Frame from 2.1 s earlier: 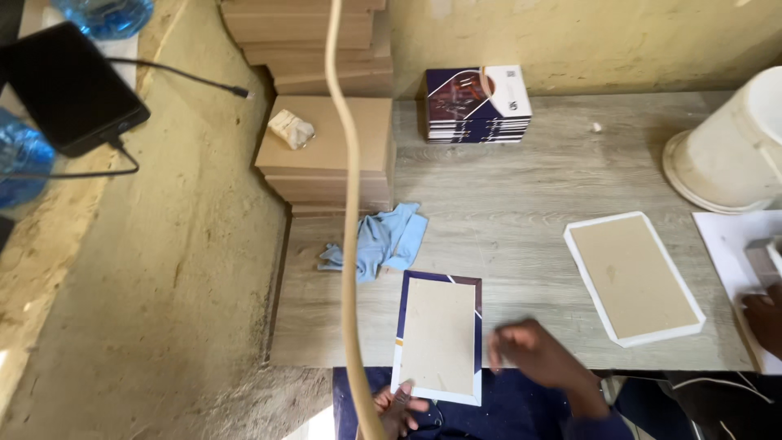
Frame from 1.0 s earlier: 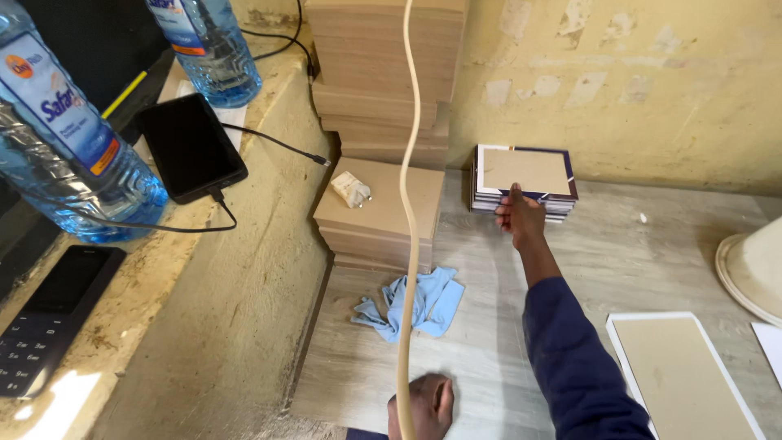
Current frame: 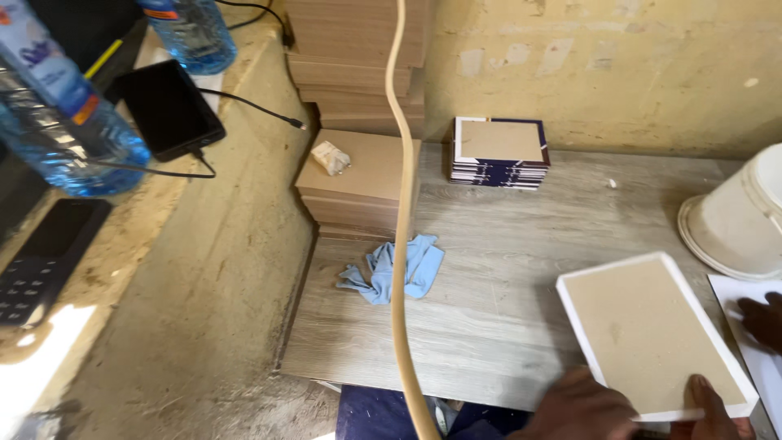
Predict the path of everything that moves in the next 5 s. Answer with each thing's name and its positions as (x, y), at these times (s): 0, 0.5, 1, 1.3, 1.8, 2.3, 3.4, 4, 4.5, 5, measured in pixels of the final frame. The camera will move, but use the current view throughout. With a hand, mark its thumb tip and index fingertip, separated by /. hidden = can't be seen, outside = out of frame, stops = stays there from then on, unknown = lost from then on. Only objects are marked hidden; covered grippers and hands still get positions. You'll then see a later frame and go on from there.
cardboard cover with navy and white paper edges: (654, 336) (460, 410) (475, 360) (472, 360) (468, 361) (467, 362) (468, 365) (500, 402) (473, 369) (472, 359)
left hand: (618, 419)/(611, 425) (436, 400)/(415, 384) (449, 334)/(431, 307) (444, 345)/(445, 323) (461, 344)/(452, 321) (454, 346)/(451, 317) (469, 361)/(462, 361) (484, 400)/(492, 383) (447, 338)/(438, 320) (450, 344)/(443, 320)
right hand: (697, 391)/(689, 398) (512, 398)/(507, 369) (467, 341)/(482, 315) (457, 339)/(456, 321) (466, 345)/(480, 327) (464, 309)/(464, 314) (433, 312)/(426, 312) (556, 368)/(546, 316) (525, 343)/(522, 340) (466, 332)/(479, 321)

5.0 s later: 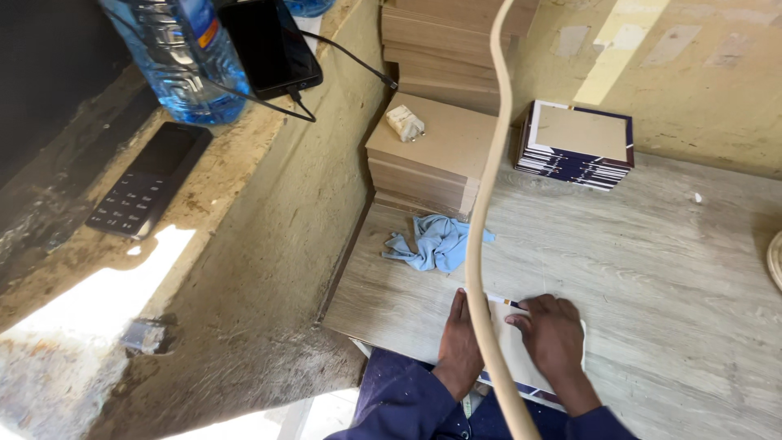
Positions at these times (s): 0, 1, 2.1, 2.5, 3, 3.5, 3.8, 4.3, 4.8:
cardboard cover with navy and white paper edges: (516, 350) (520, 349) (519, 348) (521, 348) (506, 389) (510, 386) (513, 391) (502, 378) (506, 382)
light blue cloth: (436, 243) (441, 245) (449, 254) (544, 274) (578, 253) stops
left hand: (492, 331)/(487, 306) (511, 333)/(509, 303) (511, 336)/(506, 331) (502, 332)/(500, 328) (500, 415)/(479, 403) (476, 342)/(489, 336) (483, 338)/(497, 340) (473, 319)/(474, 316) (474, 331)/(480, 322)
right hand: (510, 323)/(524, 314) (469, 283)/(468, 283) (471, 289)/(465, 295) (582, 313)/(576, 308) (546, 339)/(538, 339) (553, 342)/(551, 331) (555, 345)/(559, 333) (555, 343)/(554, 335) (565, 342)/(565, 345)

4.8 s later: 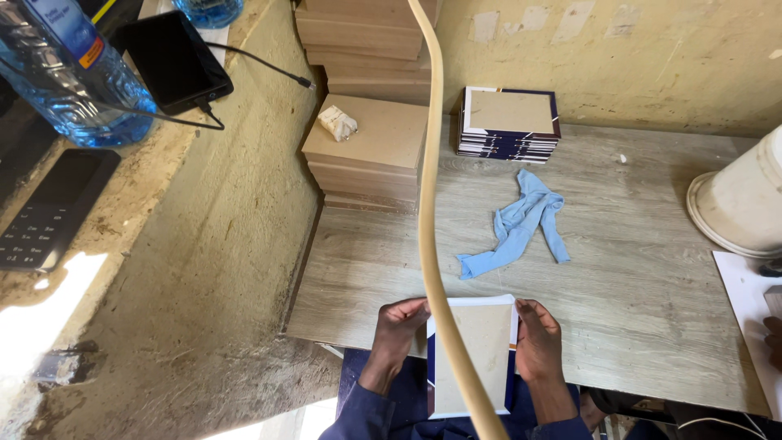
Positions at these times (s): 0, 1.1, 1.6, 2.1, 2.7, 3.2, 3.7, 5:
cardboard cover with navy and white paper edges: (470, 357) (466, 356) (465, 340) (455, 352) (457, 354) (452, 355) (474, 368) (478, 356)
light blue cloth: (523, 225) (523, 225) (523, 225) (525, 215) (471, 241) (458, 213) stops
left hand: (433, 313)/(438, 304) (427, 306)/(430, 310) (431, 294)/(437, 284) (453, 313)/(456, 293) (452, 321)/(456, 295) (447, 343)/(449, 333) (473, 402)/(453, 412) (438, 324)/(438, 316)
right hand: (520, 309)/(520, 312) (510, 307)/(500, 307) (470, 305)/(486, 287) (510, 249)/(499, 243) (480, 302)/(493, 307) (444, 267)/(414, 256) (492, 356)/(514, 353) (515, 316)/(514, 312)

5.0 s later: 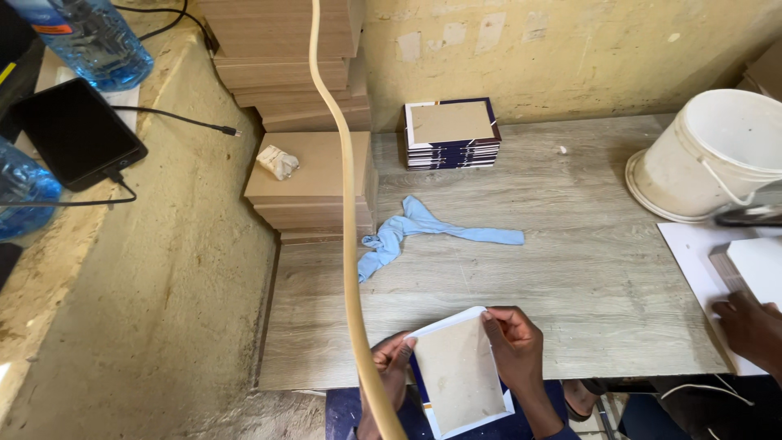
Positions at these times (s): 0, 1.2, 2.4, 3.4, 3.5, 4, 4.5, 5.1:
cardboard cover with navy and white paper edges: (459, 373) (463, 374) (434, 354) (436, 358) (437, 358) (433, 359) (426, 364) (427, 342)
light blue cloth: (413, 229) (413, 229) (413, 229) (432, 244) (428, 243) (473, 271) (480, 272) (480, 272)
left hand: (414, 348)/(414, 339) (418, 340)/(421, 331) (427, 323)/(418, 299) (428, 326)/(422, 309) (429, 328)/(423, 313) (421, 332)/(421, 331) (415, 319)/(400, 296) (368, 357)/(370, 381)
right hand: (488, 324)/(487, 320) (513, 326)/(510, 333) (422, 300)/(429, 306) (442, 304)/(446, 306) (432, 303)/(434, 306) (503, 306)/(495, 309) (767, 294)/(726, 309) (497, 331)/(478, 325)

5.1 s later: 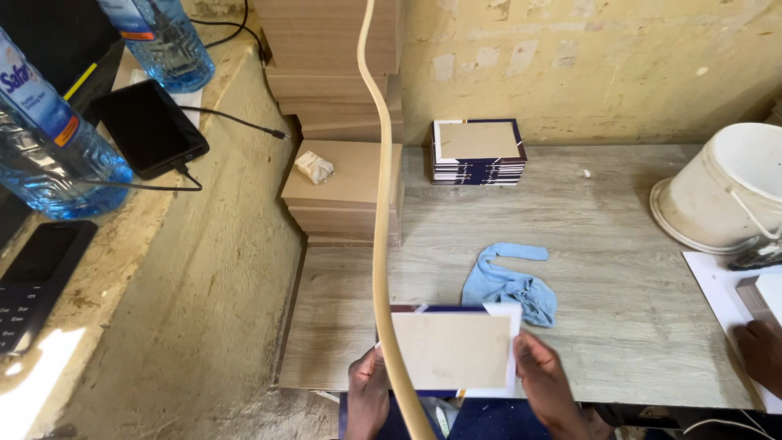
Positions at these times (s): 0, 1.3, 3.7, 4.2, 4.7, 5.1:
cardboard cover with navy and white paper edges: (450, 350) (472, 358) (453, 347) (457, 329) (435, 380) (450, 405)
left hand: (391, 358)/(392, 383) (416, 371)/(417, 377) unknown
right hand: (521, 345)/(501, 339) (533, 361)/(514, 360) (645, 358)/(641, 363) unknown

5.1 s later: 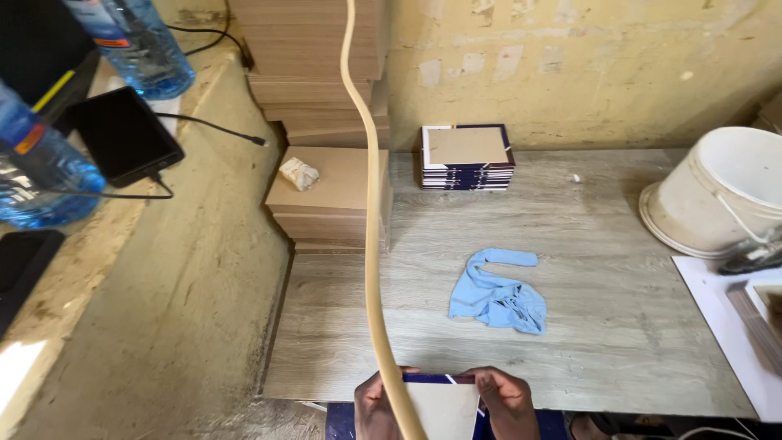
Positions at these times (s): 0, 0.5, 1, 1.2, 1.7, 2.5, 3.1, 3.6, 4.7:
cardboard cover with navy and white paper edges: (440, 418) (432, 394) (433, 328) (449, 322) (488, 207) (461, 150) stops
cardboard sheet with white paper margin: hidden hidden hidden hidden hidden (600, 302) (601, 306) (602, 311) (425, 385)
left hand: (399, 383)/(417, 381) (385, 369)/(396, 352) (400, 370)/(404, 358) (418, 384)/(421, 377) (389, 360)/(391, 358) (400, 363)/(400, 363) (628, 413)/(623, 409) (614, 406)/(612, 394) (397, 362)/(379, 336)
right hand: (480, 380)/(462, 381) (470, 396)/(460, 385) (470, 402)/(460, 369) (475, 386)/(465, 371) (520, 231)/(513, 217) (469, 181)/(447, 162) (610, 352)/(585, 336) (655, 429)/(642, 415) (462, 354)/(458, 349)

